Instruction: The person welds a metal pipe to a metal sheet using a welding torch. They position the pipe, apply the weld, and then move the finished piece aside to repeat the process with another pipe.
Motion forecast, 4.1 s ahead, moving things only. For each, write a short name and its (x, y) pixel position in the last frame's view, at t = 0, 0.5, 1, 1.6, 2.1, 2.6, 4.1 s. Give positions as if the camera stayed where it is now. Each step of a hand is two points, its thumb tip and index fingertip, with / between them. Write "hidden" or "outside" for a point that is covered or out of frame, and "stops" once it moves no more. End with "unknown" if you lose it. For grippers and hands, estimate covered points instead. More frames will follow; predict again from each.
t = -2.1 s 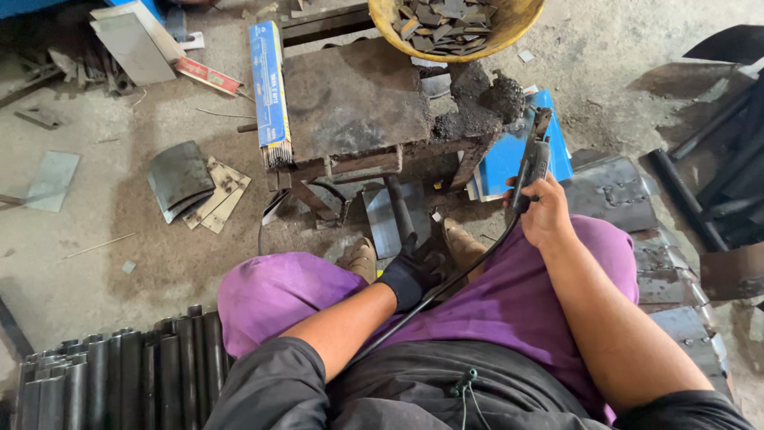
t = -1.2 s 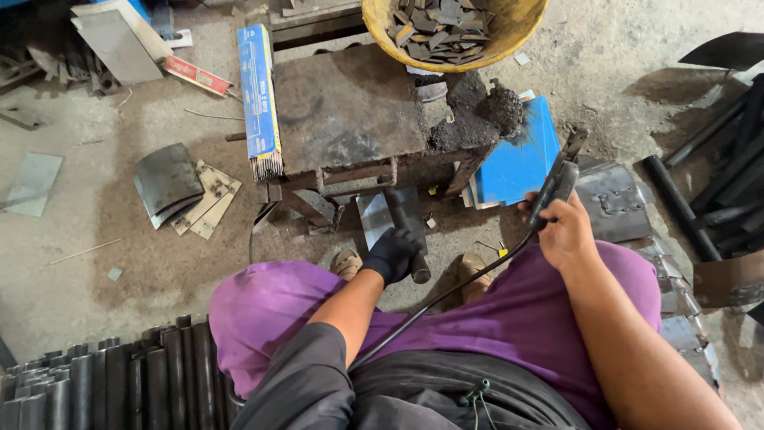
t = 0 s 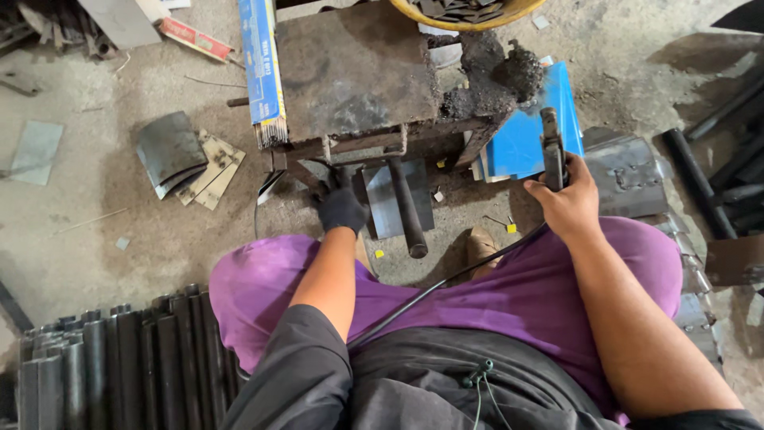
metal pipe with attached steel plate: (405, 205) (415, 209) (414, 200) (397, 135) (398, 116) (367, 111) (365, 9)
black welding electrode holder with cable: (553, 153) (558, 152) (601, 159) (641, 181) (722, 204) (652, 178) (633, 174)
left hand: (368, 206)/(343, 166) (398, 230)/(416, 206) (415, 190)/(416, 177) (450, 6)/outside outside outside outside
right hand: (530, 183)/(552, 165) (530, 183)/(548, 166) (570, 171)/(585, 166) (649, 164)/(636, 164) outside/(686, 214) (685, 166)/(634, 168) (663, 159)/(621, 168)

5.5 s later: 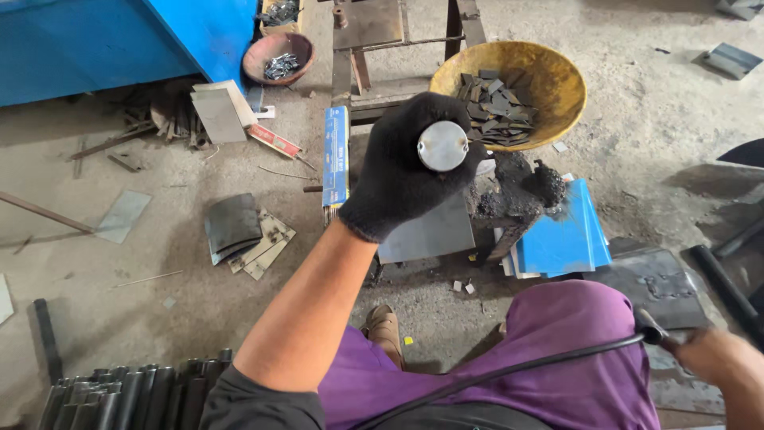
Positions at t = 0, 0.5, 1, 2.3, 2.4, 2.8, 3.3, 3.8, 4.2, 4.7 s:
metal pipe with attached steel plate: (430, 173) (427, 184) (416, 184) (416, 120) stops
black welding electrode holder with cable: (668, 339) (685, 346) (685, 346) (685, 346) (685, 346) (713, 376) (705, 278) (611, 191) (491, 223) (475, 227)
thin welding rod: hidden hidden hidden hidden hidden hidden (322, 223) (325, 238) (243, 307) (357, 312)
left hand: (479, 152)/(462, 129) (470, 160)/(452, 133) (449, 182)/(435, 141) (325, 215)/(316, 224) (324, 216)/(315, 222) (326, 218)/(320, 218) (325, 242)/(320, 246) (326, 281)/(319, 284) (203, 329)/(202, 334) (386, 282)/(383, 276)
right hand: (654, 332)/(687, 348) (431, 229)/(438, 193) (446, 233)/(444, 194) unknown

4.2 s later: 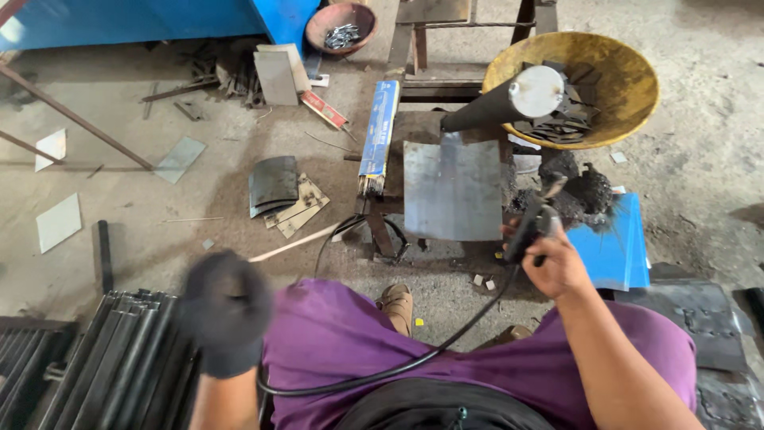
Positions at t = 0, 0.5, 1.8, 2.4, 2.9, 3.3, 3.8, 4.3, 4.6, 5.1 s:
black welding electrode holder with cable: (532, 223) (515, 224) (556, 231) (642, 232) (703, 240) (696, 233) (679, 248) (637, 248) (616, 232) (603, 220)
thin welding rod: (284, 248) (383, 281) (469, 193) (590, 161) (709, 150) (694, 147) (684, 146) (631, 140) (599, 131) (579, 128)
small flat metal piece: hidden hidden hidden hidden hidden hidden (520, 159) (452, 152) (457, 146) hidden
left hand: (249, 259)/(247, 263) (415, 260)/(414, 253) (419, 200)/(415, 194) (538, 134)/(535, 119) (514, 107)/(509, 99) (517, 107)/(513, 108) (513, 172)/(520, 165) (455, 162)/(449, 165) (460, 155)/(455, 150) (457, 148)/(449, 144)
right hand: (535, 252)/(533, 206) (504, 243)/(514, 220) (547, 234)/(543, 220) (648, 228)/(631, 229) (730, 244)/(687, 247) (718, 237)/(683, 240) (709, 243)/(671, 251) (664, 233)/(642, 239) (637, 218)/(620, 226) (624, 211)/(606, 218)

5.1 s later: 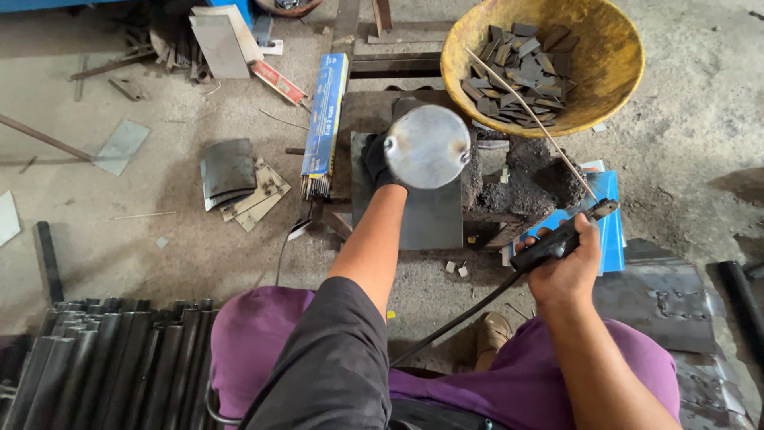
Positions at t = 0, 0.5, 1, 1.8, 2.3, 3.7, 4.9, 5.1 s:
black welding electrode holder with cable: (559, 241) (557, 241) (557, 237) (539, 230) (527, 229) (503, 236) (518, 229) (517, 224)
thin welding rod: (537, 122) (533, 122) (523, 128) (510, 151) (493, 151) (458, 151) (483, 142) (482, 145)
right hand: (582, 220)/(564, 225) (579, 219)/(563, 225) (561, 221)/(556, 221) (506, 232)/(538, 215) (490, 239)/(527, 220) (470, 254)/(515, 228) (484, 232)/(516, 219) (481, 235)/(518, 220)

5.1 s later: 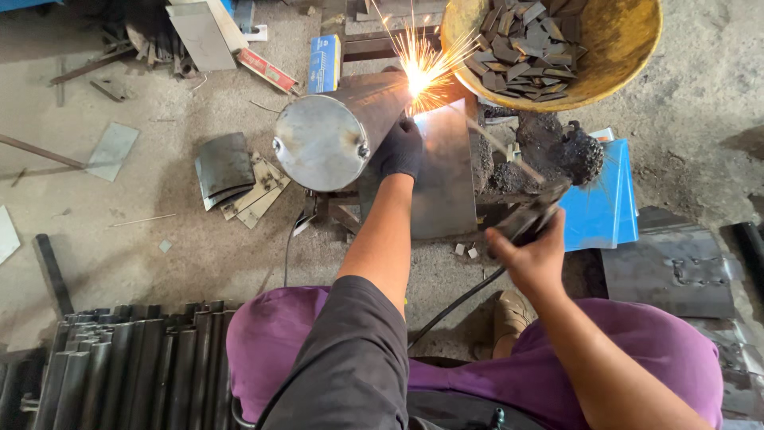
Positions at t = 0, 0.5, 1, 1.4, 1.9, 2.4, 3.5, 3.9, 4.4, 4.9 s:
black welding electrode holder with cable: (529, 217) (508, 231) (499, 238) (502, 232) (503, 234) (557, 222) (542, 230) (548, 229) (550, 228) (545, 220)
thin welding rod: (487, 135) (471, 146) (467, 165) (466, 158) (468, 158) (512, 128) (493, 124) (506, 132) (521, 147) (496, 135)
left hand: (407, 119)/(401, 116) (406, 116)/(395, 109) (408, 121)/(402, 117) (406, 125)/(401, 126) (402, 124)/(397, 128) (409, 121)/(400, 112) (406, 114)/(400, 116) (409, 117)/(402, 118) (412, 115)/(406, 113) (425, 121)/(413, 112)
right hand: (491, 232)/(529, 212) (475, 243)/(522, 214) (472, 247)/(508, 220) (473, 245)/(519, 213) (471, 244)/(511, 215) (523, 223)/(550, 211) (532, 223)/(546, 214) (537, 223)/(547, 218) (530, 224)/(549, 213) (518, 223)/(540, 214)

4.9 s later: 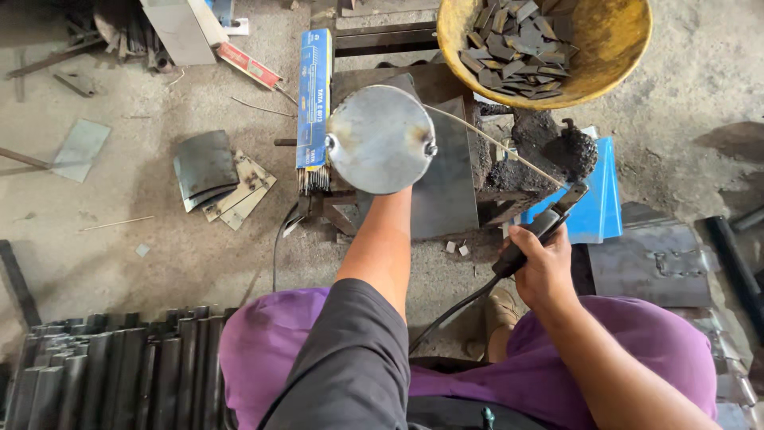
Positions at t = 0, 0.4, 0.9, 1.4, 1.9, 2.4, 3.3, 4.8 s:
metal pipe with attached steel plate: (388, 129) (388, 129) (388, 129) (388, 129) (408, 127) (395, 123) hidden (676, 187)
black welding electrode holder with cable: (541, 227) (537, 227) (531, 231) (559, 228) (572, 232) (566, 229) (569, 219) (499, 232)
thin welding rod: (492, 141) (498, 145) (491, 147) (540, 133) (546, 119) (541, 124) (513, 144) (466, 171)
left hand: (416, 125)/(404, 115) (418, 127)/(399, 114) (422, 128)/(394, 112) (425, 129)/(390, 108) (416, 138)/(369, 109) (405, 131)/(362, 107) (421, 135)/(412, 102) (424, 124)/(410, 98)
right hand: (514, 230)/(535, 222) (515, 230)/(533, 217) (514, 233)/(529, 221) (534, 222)/(553, 219) (564, 219)/(567, 218) (558, 217)/(560, 215) (522, 237)/(582, 197) (469, 253)/(511, 199)

